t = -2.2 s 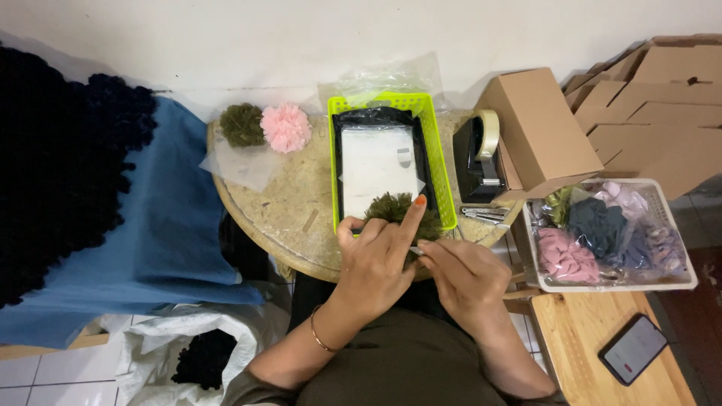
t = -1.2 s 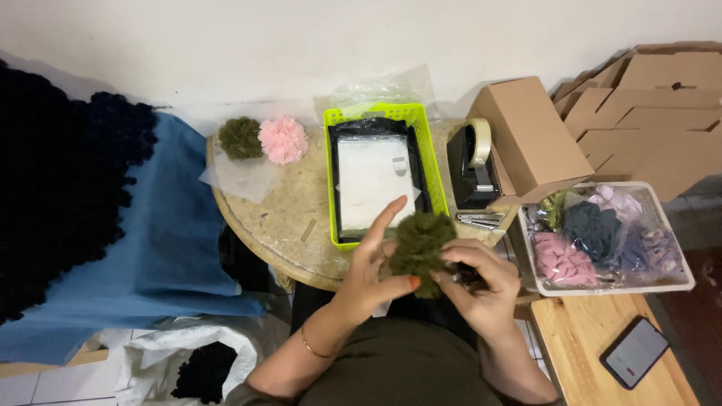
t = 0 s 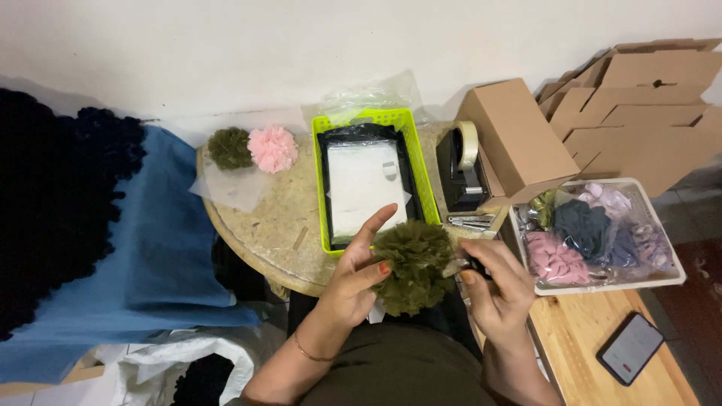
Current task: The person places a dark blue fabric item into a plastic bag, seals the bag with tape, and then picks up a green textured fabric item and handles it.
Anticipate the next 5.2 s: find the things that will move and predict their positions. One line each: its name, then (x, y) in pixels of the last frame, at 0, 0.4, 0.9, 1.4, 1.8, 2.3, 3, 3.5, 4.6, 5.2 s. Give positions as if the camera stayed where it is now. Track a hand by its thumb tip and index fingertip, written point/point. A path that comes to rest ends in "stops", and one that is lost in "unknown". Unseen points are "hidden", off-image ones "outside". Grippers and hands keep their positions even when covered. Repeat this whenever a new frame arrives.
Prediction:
olive green fabric flower: (413, 266) (412, 270) (413, 269) (413, 267) (413, 267) (414, 267) (395, 221) (388, 221) (383, 240) (397, 253)
small thread snips: (466, 265) (445, 269) (440, 268) (437, 262) (438, 260) (469, 261) (440, 249) (466, 248) (461, 237) (467, 247)
left hand: (393, 264)/(393, 208) (397, 260)/(400, 210) (414, 262)/(403, 199) (416, 259)/(403, 200) (414, 263)/(401, 206) (403, 262)/(397, 210) (391, 242)/(356, 175) (372, 247)/(335, 179) (368, 243)/(364, 165) (389, 269)/(372, 205)
right hand: (467, 270)/(462, 246) (452, 279)/(445, 248) (444, 269)/(434, 246) (442, 264)/(438, 247) (444, 261)/(438, 245) (470, 267)/(461, 240) (428, 243)/(419, 218) (446, 239)/(438, 216) (465, 246)/(451, 208) (474, 261)/(457, 216)

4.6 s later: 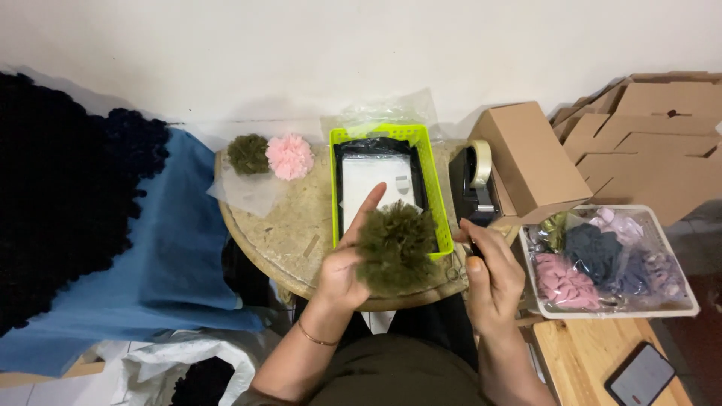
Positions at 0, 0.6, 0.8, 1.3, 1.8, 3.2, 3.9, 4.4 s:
olive green fabric flower: (396, 248) (410, 261) (411, 266) (420, 273) (421, 269) (419, 248) (403, 245) (405, 245)
small thread snips: (474, 249) (479, 259) (476, 257) (479, 270) (492, 289) (473, 267) (433, 261) (436, 261)
left hand: (381, 250)/(381, 174) (401, 277)/(388, 213) (406, 283)/(389, 222) (424, 291)/(407, 216) (409, 282)/(405, 213) (412, 273)/(399, 215) (406, 272)/(422, 223) (403, 276)/(425, 224)
right hand: (478, 258)/(464, 221) (487, 273)/(471, 228) (483, 268)/(468, 235) (454, 263)/(454, 251) (479, 291)/(481, 271) (475, 281)/(468, 241) (440, 269)/(435, 248) (442, 269)/(440, 246)

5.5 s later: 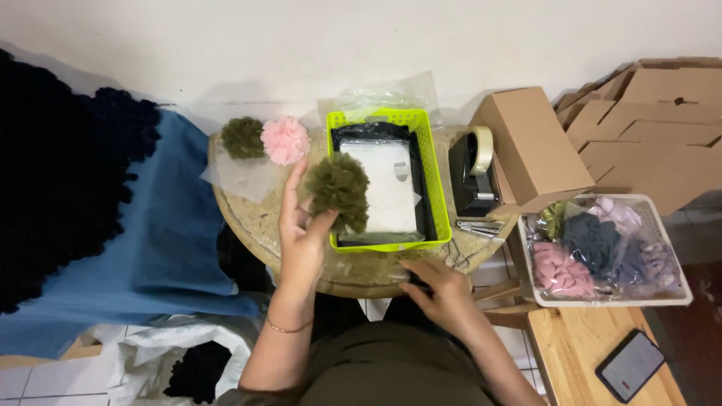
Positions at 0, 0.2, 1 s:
olive green fabric flower: (338, 193) (329, 191) (414, 216)
small thread snips: (415, 281) (393, 274) hidden
left hand: (334, 208)/(298, 157) (322, 205)/(288, 163) (410, 230)/(399, 183)
right hand: (401, 286)/(402, 264) (388, 278)/(388, 263) (403, 250)/(426, 207)

